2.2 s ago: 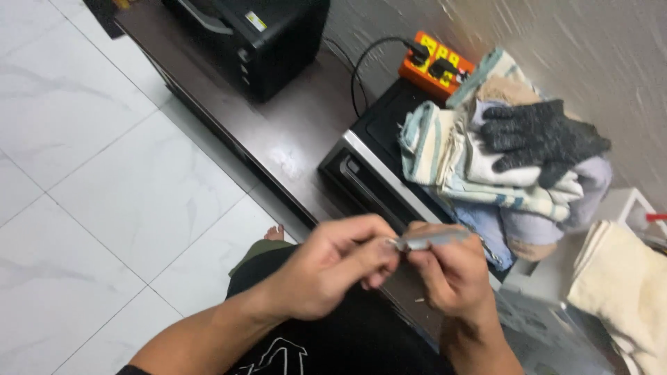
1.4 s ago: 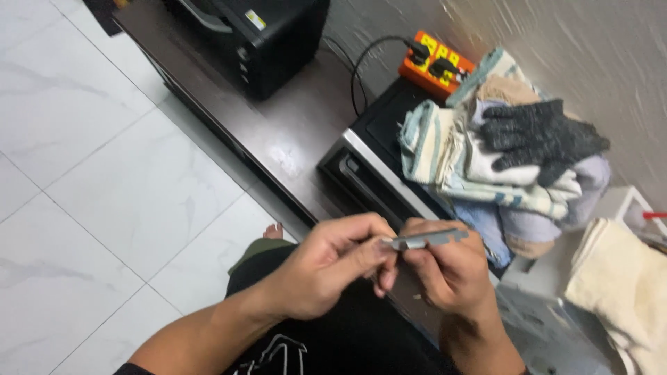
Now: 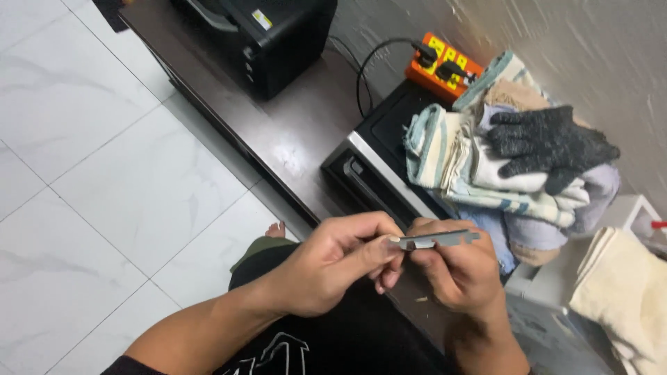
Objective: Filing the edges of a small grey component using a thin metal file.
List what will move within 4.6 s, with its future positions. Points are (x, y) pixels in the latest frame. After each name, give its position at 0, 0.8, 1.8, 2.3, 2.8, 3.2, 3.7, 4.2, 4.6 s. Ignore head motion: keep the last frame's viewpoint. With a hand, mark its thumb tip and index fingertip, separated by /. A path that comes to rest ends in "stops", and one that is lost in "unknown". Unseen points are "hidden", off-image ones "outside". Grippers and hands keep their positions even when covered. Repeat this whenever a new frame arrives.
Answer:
grey notched plastic strip: (437, 240) (428, 236) (432, 232) (433, 231) (449, 237) (440, 233) (442, 240) (461, 252) (455, 244)
metal nail clipper with file: (411, 250) (407, 254) (416, 251) (414, 249) (422, 254) (421, 254) (421, 258) (432, 266) (431, 261)
left hand: (392, 244)/(400, 262) (391, 241)/(396, 260) (401, 242)/(407, 259) (397, 240)/(399, 260) (402, 242)/(404, 262) (406, 241)/(412, 258) (407, 246)/(411, 266) (414, 251)/(418, 270) (415, 250)/(418, 268)
right hand: (416, 254)/(414, 255) (413, 250)/(408, 249) (423, 251)/(423, 250) (424, 249)/(425, 251) (428, 251)/(427, 253) (428, 250)/(431, 250) (433, 255)/(434, 258) (436, 261)/(435, 261) (442, 257)/(443, 261)

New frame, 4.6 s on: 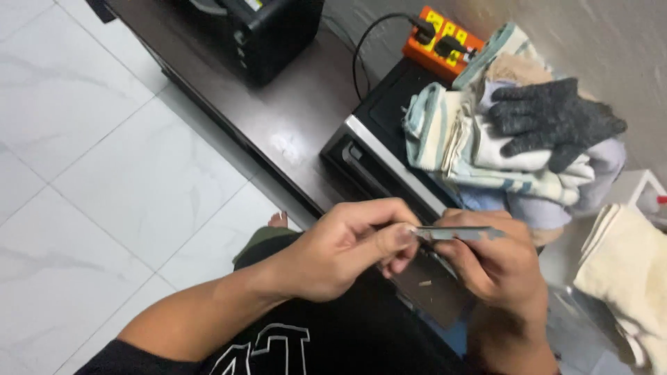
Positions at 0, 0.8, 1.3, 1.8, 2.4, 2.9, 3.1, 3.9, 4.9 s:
grey notched plastic strip: (456, 232) (457, 235) (461, 236) (470, 243) (476, 241) (425, 257) (412, 256) (418, 258) (432, 263)
metal nail clipper with file: (434, 251) (438, 255) (437, 252) (442, 258) (446, 261) (436, 265) (433, 266) (421, 271) hidden
left hand: (415, 239)/(419, 259) (421, 241)/(425, 260) (416, 243)/(419, 262) (422, 243)/(426, 263) (430, 248)/(437, 264) (403, 266)/(408, 280) (388, 264)/(393, 280) (394, 270)/(403, 286) (399, 265)/(406, 276)
right hand: (444, 246)/(445, 251) (443, 250)/(442, 251) (441, 251)/(445, 254) (448, 252)/(448, 256) (451, 256)/(450, 257) (421, 270)/(415, 273) (411, 270)/(415, 279) (421, 278)/(420, 289) (425, 270)/(427, 279)

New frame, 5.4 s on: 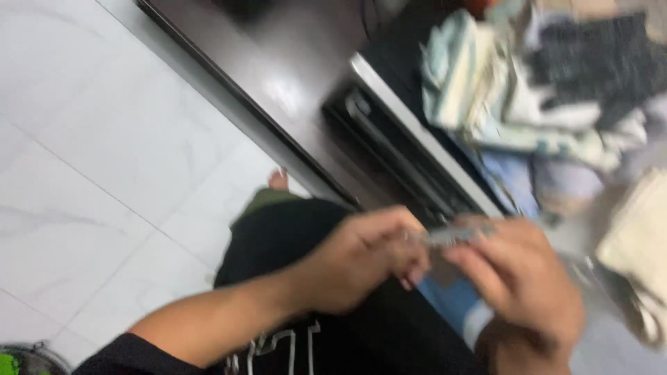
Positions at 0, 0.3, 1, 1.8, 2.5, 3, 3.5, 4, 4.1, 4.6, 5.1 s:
grey notched plastic strip: (454, 235) (459, 229) (475, 248) (472, 241) (486, 251) (479, 238) (481, 241) (496, 250) (489, 248) (485, 231) (483, 225)
metal nail clipper with file: hidden hidden hidden (463, 250) (488, 273) (478, 313) (491, 299) (505, 280) (499, 276) (493, 262) (493, 258)
left hand: (423, 249)/(429, 263) (420, 246)/(424, 262) (430, 252)/(437, 263) (436, 254)/(442, 266) (435, 251)/(440, 271) (428, 254)/(435, 255) (432, 260)/(437, 257) (450, 269)/(450, 264) (446, 259)/(449, 255) (444, 242)/(443, 243) (441, 239)/(439, 241)
right hand: (445, 254)/(443, 261) (449, 256)/(453, 258) (455, 257)/(446, 257) (468, 264)/(470, 265) (500, 283)/(474, 268) (453, 291)/(469, 243) (461, 269)/(457, 241) (466, 248)/(476, 247) (462, 243)/(466, 238) (457, 232)/(465, 234) (455, 227)/(458, 234)

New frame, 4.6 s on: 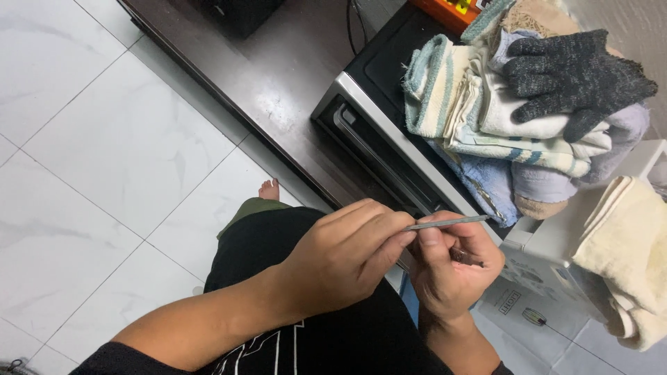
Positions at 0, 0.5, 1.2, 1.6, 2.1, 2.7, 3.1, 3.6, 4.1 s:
grey notched plastic strip: (445, 222) (443, 216) (437, 200) (436, 204) (429, 204) (445, 221) (424, 192) (418, 183) (396, 157)
metal nail clipper with file: (463, 256) (462, 253) (463, 253) (451, 255) (444, 238) (433, 233) (445, 222) (444, 208) (453, 212)
left hand: (407, 233)/(409, 235) (405, 230)/(405, 234) (404, 229)/(405, 225) (402, 231)/(404, 231) (394, 225)/(400, 226) (404, 238)/(409, 237) (397, 216)/(388, 226) (391, 207)/(385, 221) (374, 184)/(387, 186)
right hand: (429, 229)/(437, 231) (427, 225)/(430, 231) (441, 238)/(436, 221) (428, 240)/(424, 220) (426, 258)/(418, 233) (445, 234)/(416, 225) (448, 219)/(437, 212) (468, 214)/(452, 207) (550, 177)/(505, 210)

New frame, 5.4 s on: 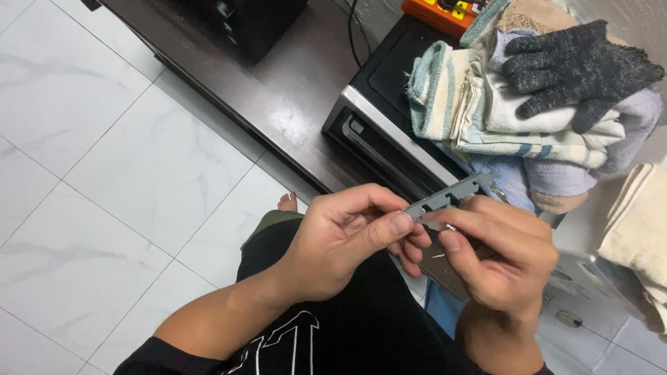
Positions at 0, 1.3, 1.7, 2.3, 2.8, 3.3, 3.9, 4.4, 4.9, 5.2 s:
grey notched plastic strip: (446, 196) (463, 229) (465, 234) (424, 168) (406, 105) (440, 111) (441, 133) (407, 133) (392, 129) (406, 135)
metal nail clipper with file: (448, 228) (462, 246) (459, 248) (479, 222) (462, 194) (472, 223) (464, 212) (449, 204) (433, 199) (427, 200)
left hand: (405, 225)/(415, 224) (411, 243)/(426, 253) (411, 246)/(423, 257) (393, 198)/(401, 204) (398, 137)/(412, 145) (425, 137)/(438, 144) (413, 141)/(425, 134) (379, 146)/(394, 143) (367, 140)/(380, 138) (376, 146)/(388, 144)
right hand: (442, 232)/(433, 219) (453, 246)/(462, 235) (455, 247)/(466, 247) (556, 215)/(516, 229) (531, 181)/(486, 198) (542, 188)/(487, 210) (516, 177)/(460, 209) (511, 164)/(454, 205) (484, 163)/(433, 175) (472, 163)/(441, 148)

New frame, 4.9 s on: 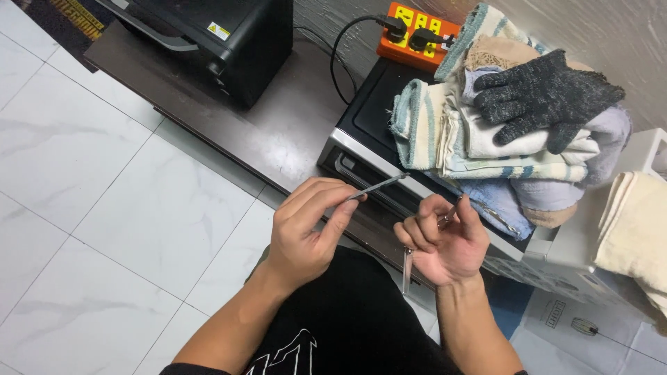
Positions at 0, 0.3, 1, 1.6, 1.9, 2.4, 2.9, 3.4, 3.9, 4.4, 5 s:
grey notched plastic strip: (375, 186) (389, 190) (431, 236) (381, 171) (391, 191) (441, 249) (482, 240) (574, 203) (579, 202) (610, 190) (644, 197)
metal nail clipper with file: (425, 236) (419, 237) (434, 245) (440, 249) (428, 251) (428, 228) (505, 270) (559, 277) (578, 270) (628, 279) (637, 274)
left hand: (354, 199)/(365, 196) (363, 202)/(374, 199) (402, 228)/(410, 220) (369, 201)/(384, 199) (376, 217)/(389, 213) (421, 250)/(432, 240) (471, 243)/(468, 236) (564, 228)/(580, 237) (571, 214)/(585, 218) (602, 218)/(619, 225) (639, 225)/(648, 228)
right hand: (468, 198)/(422, 214) (457, 199)/(426, 189) (455, 224)/(456, 189) (447, 232)/(461, 195) (423, 243)/(428, 201) (415, 226)/(429, 201) (505, 247)/(511, 245) (563, 281)/(553, 266) (587, 272)/(563, 264) (636, 281)/(617, 281) (647, 278)/(622, 272)

